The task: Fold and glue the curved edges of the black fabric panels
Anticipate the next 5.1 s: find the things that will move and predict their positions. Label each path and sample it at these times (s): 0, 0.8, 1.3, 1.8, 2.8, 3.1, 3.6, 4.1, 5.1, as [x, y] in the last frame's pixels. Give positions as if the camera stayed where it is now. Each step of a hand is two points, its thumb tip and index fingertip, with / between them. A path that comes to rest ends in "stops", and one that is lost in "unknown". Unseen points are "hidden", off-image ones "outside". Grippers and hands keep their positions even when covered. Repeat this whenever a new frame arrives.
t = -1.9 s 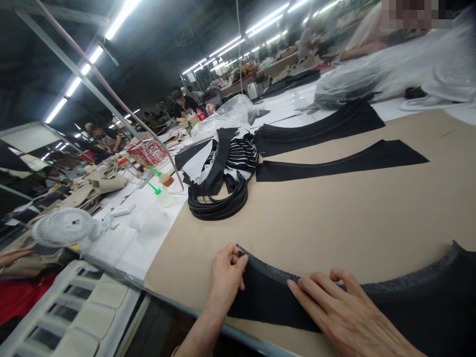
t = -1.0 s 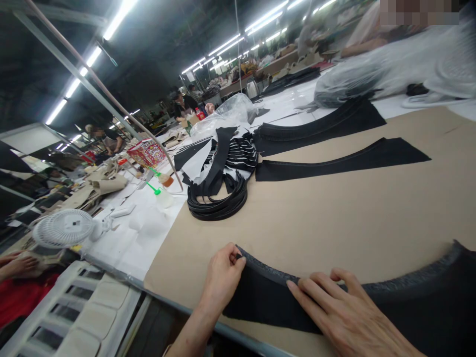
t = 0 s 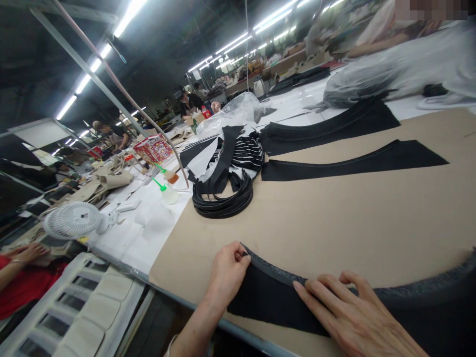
black curved fabric panel: [357, 319] [356, 320] [357, 319] [354, 318] [353, 317] [347, 317] [342, 319] [331, 316] [328, 312]
left hand: [245, 258]/[246, 261] [245, 259]/[244, 261] [245, 259]/[244, 263] [246, 258]/[243, 261] [243, 255]/[243, 256] [240, 269]/[254, 258] [244, 274]/[258, 262] [246, 258]/[256, 244] [250, 258]/[259, 265]
right hand: [333, 312]/[299, 286] [333, 312]/[296, 286] [334, 312]/[298, 286] [332, 311]/[296, 287] [334, 312]/[296, 287] [331, 315]/[296, 289] [300, 301]/[274, 282] [268, 269]/[261, 255] [269, 268]/[261, 270]

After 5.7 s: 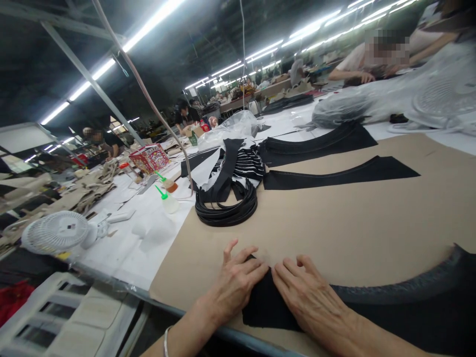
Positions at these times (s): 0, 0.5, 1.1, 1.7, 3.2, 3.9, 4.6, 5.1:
black curved fabric panel: [346, 313] [338, 312] [332, 310] [330, 310] [328, 309] [338, 313] stops
left hand: [256, 272]/[270, 267] [243, 278]/[259, 265] [244, 281]/[258, 264] [244, 280]/[259, 264] [242, 285]/[256, 267] [240, 284]/[256, 270] [253, 273]/[267, 270] [255, 287]/[268, 277]
right hand: [286, 283]/[274, 280] [275, 275]/[261, 268] [273, 274]/[257, 268] [272, 272]/[256, 267] [271, 275]/[247, 256] [265, 279]/[255, 263] [283, 282]/[275, 274] [283, 275]/[276, 278]

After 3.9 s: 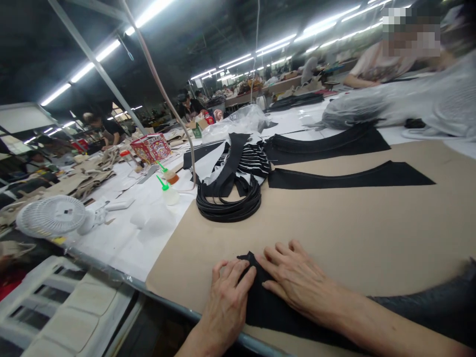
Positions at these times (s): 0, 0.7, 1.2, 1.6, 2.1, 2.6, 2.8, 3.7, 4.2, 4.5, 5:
left hand: [242, 284]/[259, 270] [256, 274]/[271, 272] [257, 288]/[272, 279] [257, 290]/[271, 280] [258, 290]/[270, 279] [257, 291]/[268, 282] [258, 292]/[269, 281] [260, 292]/[269, 281] [260, 293]/[269, 275] stops
right hand: [268, 280]/[258, 263] [287, 284]/[279, 276] [288, 277]/[281, 281] [280, 276]/[277, 282] [270, 270]/[269, 277] [270, 268]/[267, 273] [271, 265]/[275, 278] [269, 267]/[270, 272] [271, 262]/[276, 274] [274, 259]/[277, 270] [273, 269]/[272, 274]

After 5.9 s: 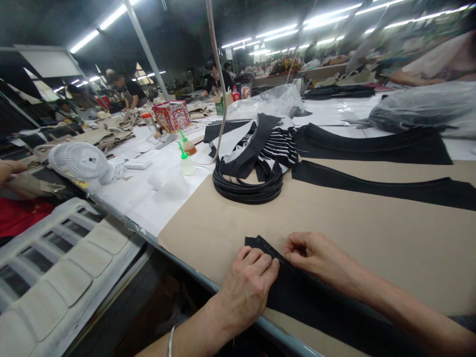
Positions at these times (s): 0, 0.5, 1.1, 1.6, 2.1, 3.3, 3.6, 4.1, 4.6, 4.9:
black curved fabric panel: [360, 324] [361, 323] [362, 326] [363, 327] [381, 330] [389, 338] [394, 341] [396, 343] stops
left hand: [271, 274]/[280, 263] [270, 273]/[282, 263] [269, 275]/[280, 268] [268, 273]/[282, 266] [292, 271]/[309, 264] [303, 277]/[314, 291] [310, 286]/[323, 289] [309, 285]/[329, 289] [311, 287]/[338, 301] [314, 287]/[341, 303]
right hand: [293, 254]/[289, 262] [310, 273]/[278, 257] [308, 270]/[277, 257] [312, 265]/[283, 247] [317, 285]/[309, 270] [338, 295]/[330, 297] [345, 299]/[335, 306] [342, 308]/[340, 297] [358, 313]/[350, 306] [364, 316]/[351, 304]

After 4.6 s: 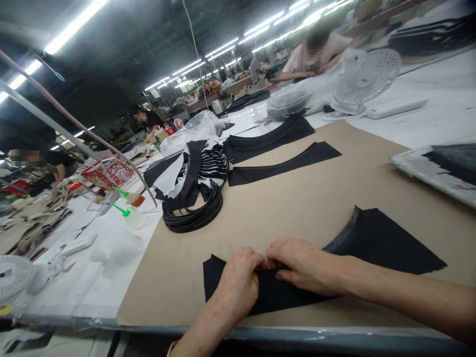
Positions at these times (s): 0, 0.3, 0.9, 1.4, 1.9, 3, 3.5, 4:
black curved fabric panel: [303, 283] [305, 282] [304, 282] [307, 284] [307, 285] [309, 284] [312, 283] [313, 284]
left hand: [249, 277]/[269, 274] [252, 275]/[271, 275] [253, 273]/[276, 273] [261, 283]/[275, 271] [260, 296]/[274, 271] [243, 293]/[256, 270] [225, 284]/[239, 266] [229, 288]/[242, 268]
right hand: [281, 275]/[276, 273] [285, 275]/[276, 271] [285, 274]/[281, 274] [286, 274]/[288, 283] [292, 280]/[290, 289] [299, 284]/[290, 293] [298, 282]/[291, 293] [296, 281]/[290, 291]

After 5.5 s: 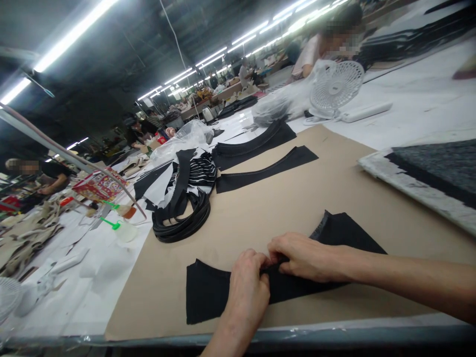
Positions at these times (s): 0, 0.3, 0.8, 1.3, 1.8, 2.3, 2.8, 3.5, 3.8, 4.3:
black curved fabric panel: [286, 280] [289, 279] [292, 282] [281, 286] [273, 290] stops
left hand: [258, 277]/[273, 271] [261, 273]/[278, 273] [266, 293]/[277, 270] [258, 296]/[270, 273] [266, 280]/[281, 278] [273, 296]/[281, 274] [279, 276]/[296, 267] [288, 285]/[295, 267] [288, 275]/[308, 260] [297, 290]/[305, 262]
right hand: [285, 268]/[278, 269] [286, 267]/[280, 270] [290, 274]/[290, 281] [291, 273]/[288, 274] [288, 271]/[287, 280] [296, 270]/[299, 278] [304, 269]/[301, 272] [314, 270]/[303, 262] [318, 264]/[314, 263] [326, 262]/[326, 269]

